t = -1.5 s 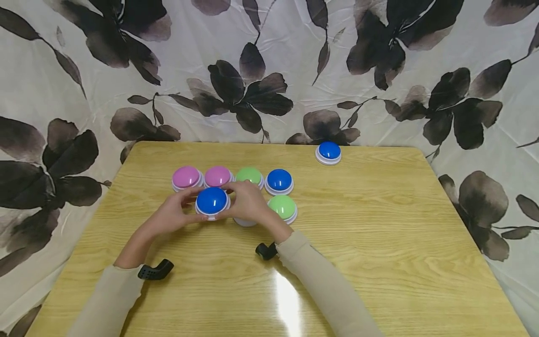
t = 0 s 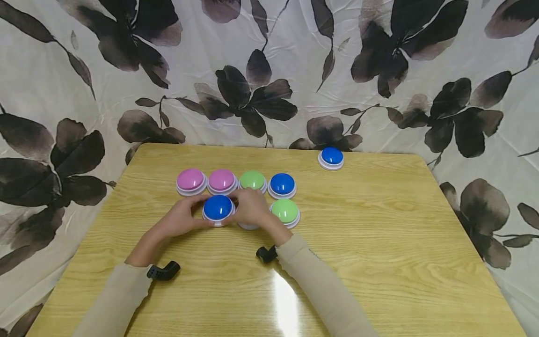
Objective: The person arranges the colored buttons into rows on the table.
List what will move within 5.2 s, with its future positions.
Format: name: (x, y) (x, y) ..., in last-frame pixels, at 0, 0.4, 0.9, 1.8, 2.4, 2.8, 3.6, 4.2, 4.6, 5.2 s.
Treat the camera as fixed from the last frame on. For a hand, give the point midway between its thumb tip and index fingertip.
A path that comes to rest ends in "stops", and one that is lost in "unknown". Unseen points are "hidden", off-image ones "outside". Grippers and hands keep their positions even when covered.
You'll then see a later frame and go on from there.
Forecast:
left hand: (209, 210) (209, 211) (209, 210) (201, 201) (232, 189) (246, 189) (265, 191) (280, 189) (279, 193) (283, 189)
right hand: (215, 209) (215, 210) (214, 210) (223, 196) (263, 172) (282, 166) (318, 152) (327, 156) (324, 158) (322, 160)

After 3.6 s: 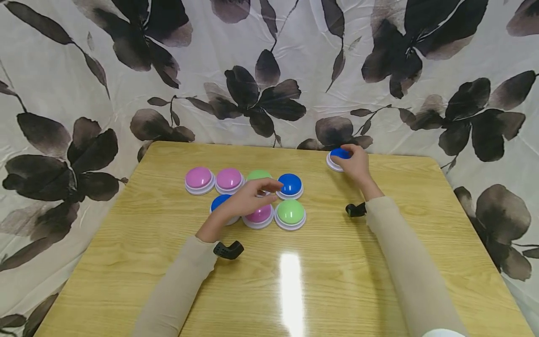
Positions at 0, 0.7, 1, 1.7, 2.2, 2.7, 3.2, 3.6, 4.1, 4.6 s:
blue button with white base: (339, 158) (341, 158) (341, 158) (340, 161) (343, 162) (342, 166) (333, 177) (324, 190) (316, 203) (299, 214)
left hand: (272, 191) (287, 190) (286, 193) (290, 190) (298, 185) (299, 183) (297, 180) (296, 188) (292, 200) (281, 213)
right hand: (327, 153) (335, 157) (332, 159) (331, 161) (333, 162) (333, 166) (323, 177) (314, 190) (307, 202) (289, 215)

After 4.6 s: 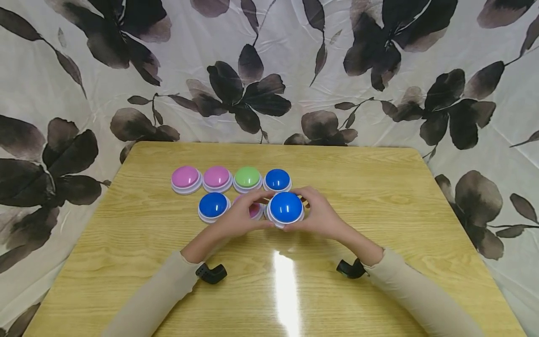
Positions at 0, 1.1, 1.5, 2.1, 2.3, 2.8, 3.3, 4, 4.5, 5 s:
blue button with white base: (286, 209) (240, 221) (218, 208) (194, 200) (191, 195) (184, 192) (180, 197) (181, 202) stops
left hand: (269, 208) (229, 219) (210, 209) (186, 199) (182, 196) (175, 192) (171, 196) (173, 201) stops
right hand: (277, 210) (235, 219) (214, 209) (193, 199) (190, 194) (183, 191) (179, 195) stops

